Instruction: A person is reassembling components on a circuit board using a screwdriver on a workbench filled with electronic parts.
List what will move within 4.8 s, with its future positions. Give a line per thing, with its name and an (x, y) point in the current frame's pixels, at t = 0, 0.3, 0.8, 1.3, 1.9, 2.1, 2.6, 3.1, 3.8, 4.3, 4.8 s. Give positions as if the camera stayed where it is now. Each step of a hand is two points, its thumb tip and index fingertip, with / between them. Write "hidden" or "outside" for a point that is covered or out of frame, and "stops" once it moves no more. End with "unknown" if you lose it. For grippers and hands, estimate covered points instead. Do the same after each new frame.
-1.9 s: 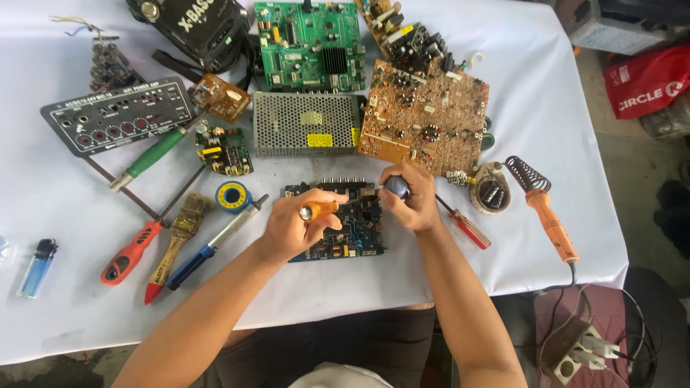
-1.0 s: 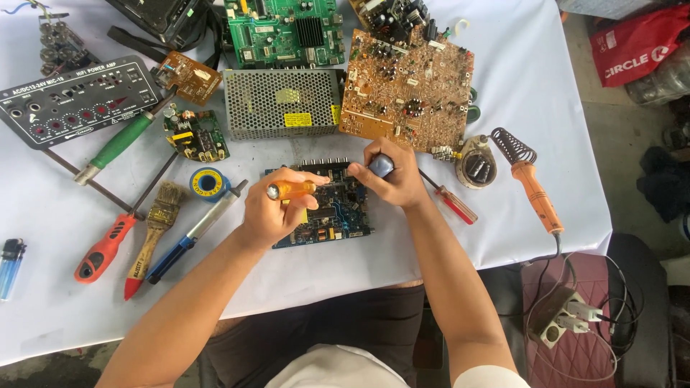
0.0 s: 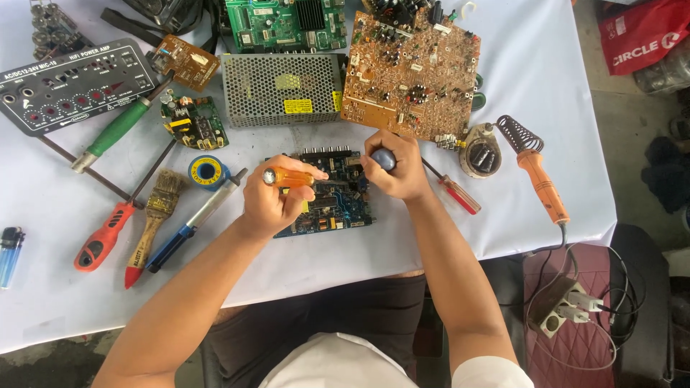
orange-handled screwdriver: (291, 178) (295, 179) (300, 180) (301, 181) (300, 184) (296, 182) (295, 179) (294, 177) (296, 181) (302, 188) (299, 187)
blue-grey-handled screwdriver: (382, 160) (382, 162) (376, 167) (376, 167) (393, 178) (383, 189) (376, 193) (376, 192) (372, 194) (385, 183) (374, 191)
left hand: (316, 186)/(299, 160) (323, 193)/(306, 167) (326, 192)/(308, 167) (325, 193)/(308, 167) (323, 202)/(307, 173) (317, 201)/(303, 170) (315, 197)/(300, 164) (313, 196)/(300, 164) (319, 199)/(305, 166) (323, 208)/(311, 175) (323, 203)/(311, 172)
right hand: (361, 158)/(367, 161) (362, 165)/(367, 165) (356, 169)/(360, 170) (356, 170)/(362, 172) (374, 174)/(373, 172) (365, 186)/(365, 186) (360, 193)/(359, 184) (364, 196)/(362, 183) (357, 203)/(356, 185) (372, 183)/(373, 171) (361, 192)/(359, 184)

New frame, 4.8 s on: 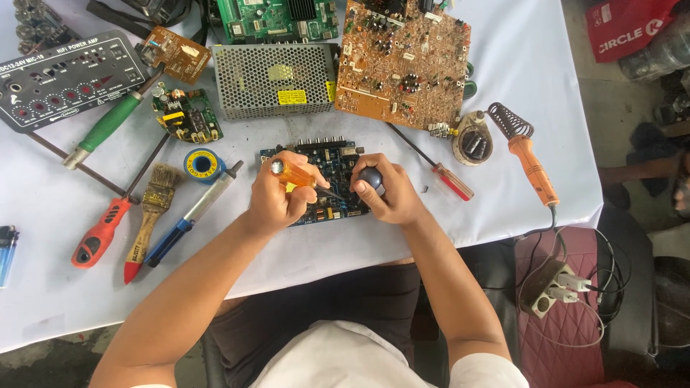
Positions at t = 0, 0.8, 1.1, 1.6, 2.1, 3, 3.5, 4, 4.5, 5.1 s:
orange-handled screwdriver: (296, 176) (297, 173) (297, 173) (290, 169) (278, 167) (274, 164) (259, 159) (275, 163) (284, 170) (290, 170)
blue-grey-handled screwdriver: (370, 179) (370, 179) (372, 178) (373, 177) (367, 177) (362, 181) (363, 179) (355, 177) (355, 174) (365, 167)
left hand: (321, 191)/(308, 161) (318, 192)/(306, 161) (318, 190)/(307, 161) (311, 185)/(297, 155) (295, 184)/(283, 150) (296, 178)/(281, 143) (279, 178)/(266, 139) (300, 174)/(280, 142) (310, 182)/(290, 146) (313, 181)/(299, 148)
right hand: (357, 180)/(355, 172) (358, 179)/(356, 170) (360, 178)/(358, 168) (361, 179)/(359, 168) (353, 190)/(360, 166) (348, 187)/(354, 170) (347, 183)/(357, 167) (338, 180)/(350, 162) (339, 181)/(349, 162) (350, 171)/(364, 154)

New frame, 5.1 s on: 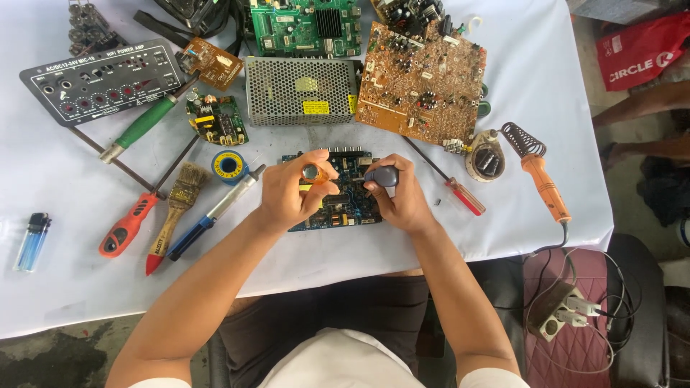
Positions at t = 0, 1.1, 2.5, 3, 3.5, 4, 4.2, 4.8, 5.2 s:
left hand: (336, 186)/(325, 154) (329, 179)/(303, 148) (334, 180)/(320, 159) (335, 178)/(320, 156) (333, 178)/(325, 161) (332, 180)/(324, 165) (329, 177)/(324, 162) (329, 177)/(320, 158) (334, 180)/(325, 162)

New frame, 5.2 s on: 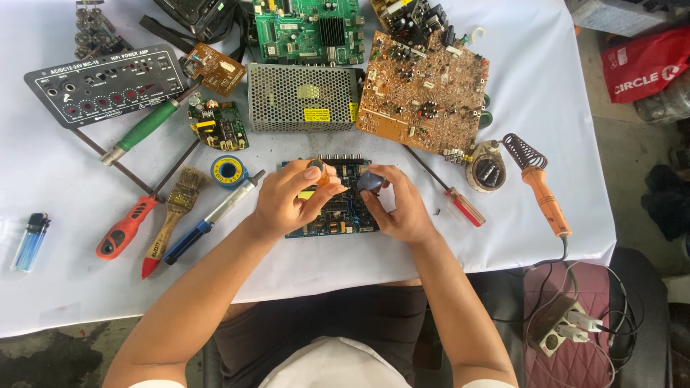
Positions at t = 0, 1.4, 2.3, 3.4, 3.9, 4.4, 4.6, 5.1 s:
orange-handled screwdriver: (320, 174) (321, 171) (321, 171) (312, 173) (312, 170) (304, 169) (312, 168) (315, 171)
blue-grey-handled screwdriver: (370, 181) (369, 185) (366, 187) (352, 173) stops
left hand: (333, 188)/(323, 171) (334, 186)/(326, 171) (331, 185)/(324, 174) (329, 182)/(318, 174) (328, 183)/(317, 169) (315, 183)/(291, 159) (321, 184)/(307, 160) (324, 183)/(313, 166)
right hand: (365, 189)/(372, 165) (360, 193)/(368, 167) (353, 194)/(375, 177) (341, 182)/(352, 163) stops

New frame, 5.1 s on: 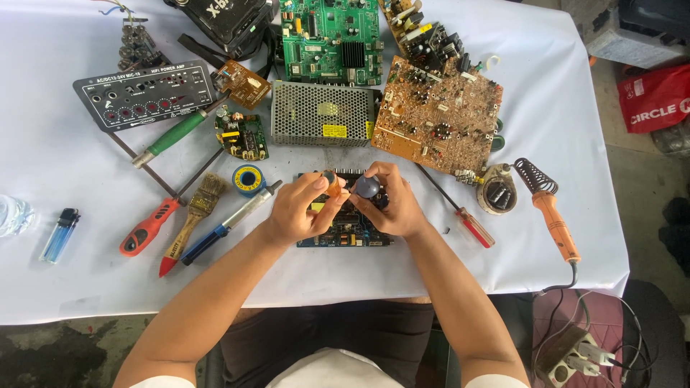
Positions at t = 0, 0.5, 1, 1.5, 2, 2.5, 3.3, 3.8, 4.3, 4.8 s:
orange-handled screwdriver: (332, 184) (320, 184) (308, 178) (325, 186) stops
left hand: (339, 196)/(331, 179) (330, 196)/(313, 179) (323, 193)/(290, 166) (339, 199)/(318, 177) (337, 200)/(326, 179) (332, 198)/(316, 177) stops
right hand: (354, 196)/(369, 176) (354, 193)/(359, 172) (355, 192)/(360, 171) (349, 196)/(352, 175) (356, 194)/(348, 173) (356, 197)/(363, 174) (351, 205)/(359, 179) (355, 197)/(349, 178) stops

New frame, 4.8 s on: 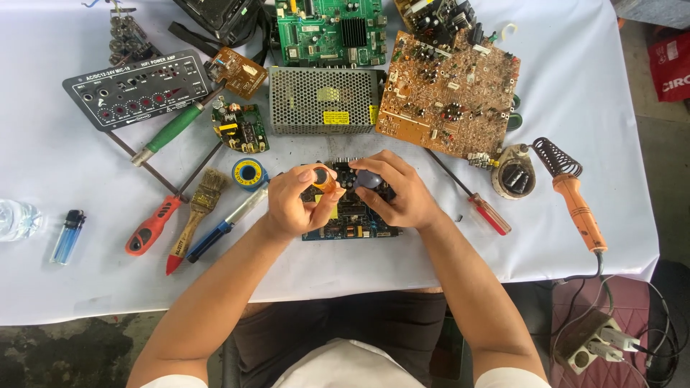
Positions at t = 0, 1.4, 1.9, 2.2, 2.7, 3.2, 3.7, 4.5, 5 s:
orange-handled screwdriver: (325, 180) (320, 180) (292, 166) (302, 170) (300, 172) (309, 189) (282, 176) (288, 179) (289, 181)
blue-grey-handled screwdriver: (368, 179) (366, 179) (367, 177) (360, 184) (381, 172) (371, 177) (354, 187) (353, 188) (364, 179)
left hand: (335, 192)/(312, 173) (331, 191)/(307, 172) (302, 182)/(260, 150) (316, 179)/(272, 148) (321, 170)/(311, 155) (326, 195)/(320, 176) (305, 176)/(306, 179) (308, 178)/(304, 167) (307, 179)/(305, 165)
right hand: (358, 188)/(351, 166) (355, 188)/(351, 165) (360, 188)/(359, 163) (346, 189)/(355, 174) (363, 179)/(379, 163) (356, 181)/(360, 166) (339, 192)/(340, 178) (338, 194)/(339, 181) (350, 184)/(352, 173)

